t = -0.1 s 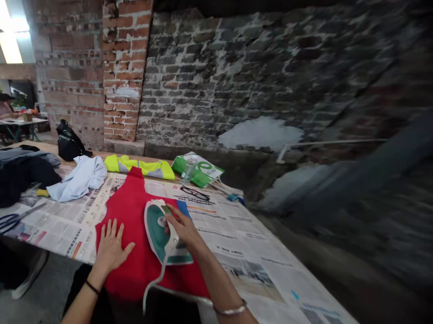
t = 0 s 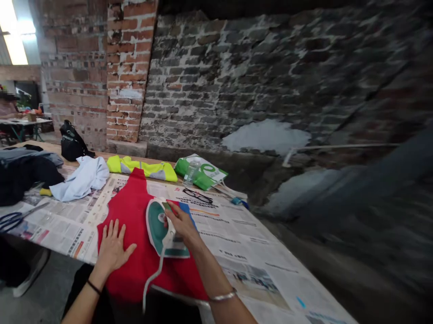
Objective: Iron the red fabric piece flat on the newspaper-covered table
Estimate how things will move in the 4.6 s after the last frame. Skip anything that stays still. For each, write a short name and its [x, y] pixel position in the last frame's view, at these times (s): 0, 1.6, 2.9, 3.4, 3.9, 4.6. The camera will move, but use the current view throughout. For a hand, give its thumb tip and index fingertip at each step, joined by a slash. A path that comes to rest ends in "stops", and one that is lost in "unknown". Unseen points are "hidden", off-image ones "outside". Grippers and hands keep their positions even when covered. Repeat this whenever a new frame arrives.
teal and white iron: [165, 229] [167, 225] [176, 246] [176, 235] [168, 221] [171, 262]
right hand: [162, 207]/[166, 201] [166, 202]/[170, 197] [174, 221]/[179, 214] [175, 210]/[182, 207] [168, 200]/[173, 196] [169, 242]/[162, 226]

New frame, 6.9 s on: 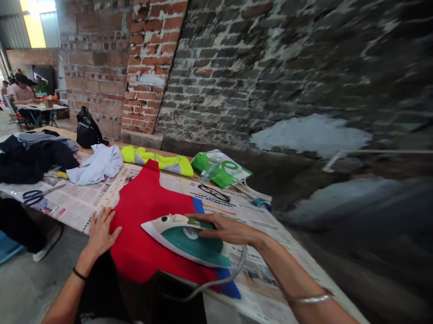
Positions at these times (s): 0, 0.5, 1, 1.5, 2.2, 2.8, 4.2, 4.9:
teal and white iron: [187, 239] [143, 238] [198, 246] [179, 208] [188, 225] [191, 236] [157, 221] [177, 241]
left hand: [118, 228]/[115, 213] [115, 253]/[111, 218] [121, 239]/[113, 212] [149, 248]/[139, 221] unknown
right hand: [201, 235]/[185, 219] [155, 234]/[138, 218] [198, 230]/[196, 219] [179, 194]/[182, 194] [189, 210]/[194, 210] [191, 218]/[196, 220] [157, 206]/[157, 198] [183, 232]/[174, 217]

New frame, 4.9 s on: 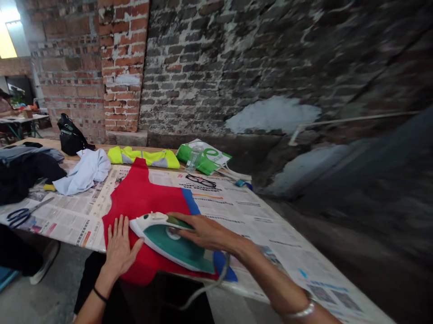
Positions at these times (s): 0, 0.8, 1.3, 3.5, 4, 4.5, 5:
teal and white iron: [173, 239] [151, 236] [193, 235] [164, 235] [142, 233] [177, 237] [146, 209]
left hand: [137, 237]/[126, 217] [98, 229]/[104, 221] [139, 241]/[137, 229] [139, 245]/[118, 223] [107, 219]/[109, 213] [112, 221]/[114, 215] [111, 219]/[114, 216]
right hand: [177, 229]/[166, 215] [160, 229]/[147, 212] [185, 210]/[191, 212] [159, 226]/[148, 216] [142, 222]/[141, 216] [189, 221]/[181, 220] [152, 196]/[148, 196]

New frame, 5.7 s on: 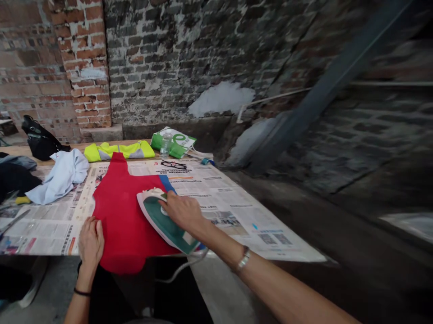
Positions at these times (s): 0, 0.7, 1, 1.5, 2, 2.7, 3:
teal and white iron: [167, 220] [164, 198] [176, 223] [158, 190] [172, 224] [123, 204] [130, 211]
left hand: [98, 224]/[99, 220] [98, 223]/[100, 220] [98, 223]/[100, 221] [98, 223]/[100, 220] [98, 224]/[99, 221] [98, 224]/[100, 220] [97, 224]/[92, 214]
right hand: [160, 202]/[169, 202] [160, 183]/[162, 184] [167, 203]/[174, 203] [157, 177]/[155, 177] [164, 208]/[170, 204] [119, 189]/[120, 191] [126, 199]/[127, 194]

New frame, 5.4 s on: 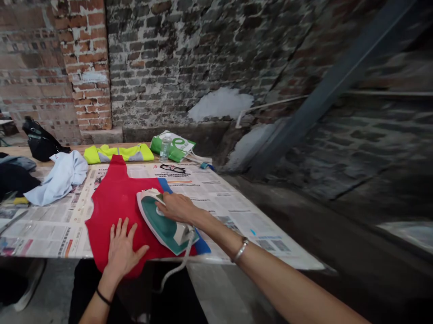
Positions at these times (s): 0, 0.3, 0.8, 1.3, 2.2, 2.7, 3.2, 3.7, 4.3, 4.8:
teal and white iron: [166, 221] [159, 206] [137, 183] [122, 181] [169, 212] [169, 214] [154, 223] [141, 222] [124, 233] [174, 239]
left hand: [143, 245]/[135, 224] [147, 249]/[141, 227] [151, 253]/[144, 229] [145, 252]/[143, 228] [145, 247]/[141, 226] [147, 249]/[139, 225] [95, 239]/[95, 231] [88, 232]/[93, 229] [84, 230]/[89, 220] [89, 229]/[93, 220]
right hand: [156, 202]/[162, 201] [151, 191]/[155, 188] [136, 179]/[133, 174] [123, 176]/[118, 172] [161, 192]/[162, 196] [163, 199]/[162, 198] [146, 210]/[141, 200] [143, 219]/[136, 214] [128, 220]/[116, 214] [175, 226]/[172, 217]

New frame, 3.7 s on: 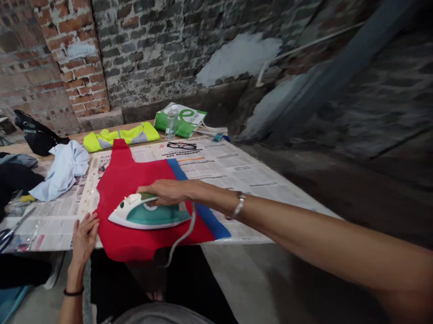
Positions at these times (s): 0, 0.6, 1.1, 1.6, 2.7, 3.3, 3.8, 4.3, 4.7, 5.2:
teal and white iron: [149, 212] [131, 224] [187, 225] [166, 182] [173, 184] [190, 214] [180, 178] [176, 183] [173, 188] [153, 179]
left hand: [96, 225]/[100, 221] [92, 223]/[95, 213] [96, 222]/[99, 213] [159, 247]/[160, 231] [151, 244]/[159, 230] [152, 245]/[159, 229] [150, 242]/[159, 227] [151, 244]/[160, 229] stops
right hand: [150, 208]/[142, 203] [134, 211]/[120, 205] [187, 211]/[182, 202] [163, 172]/[165, 166] [162, 163]/[167, 164] [177, 187]/[186, 190] [168, 158]/[173, 158] unknown

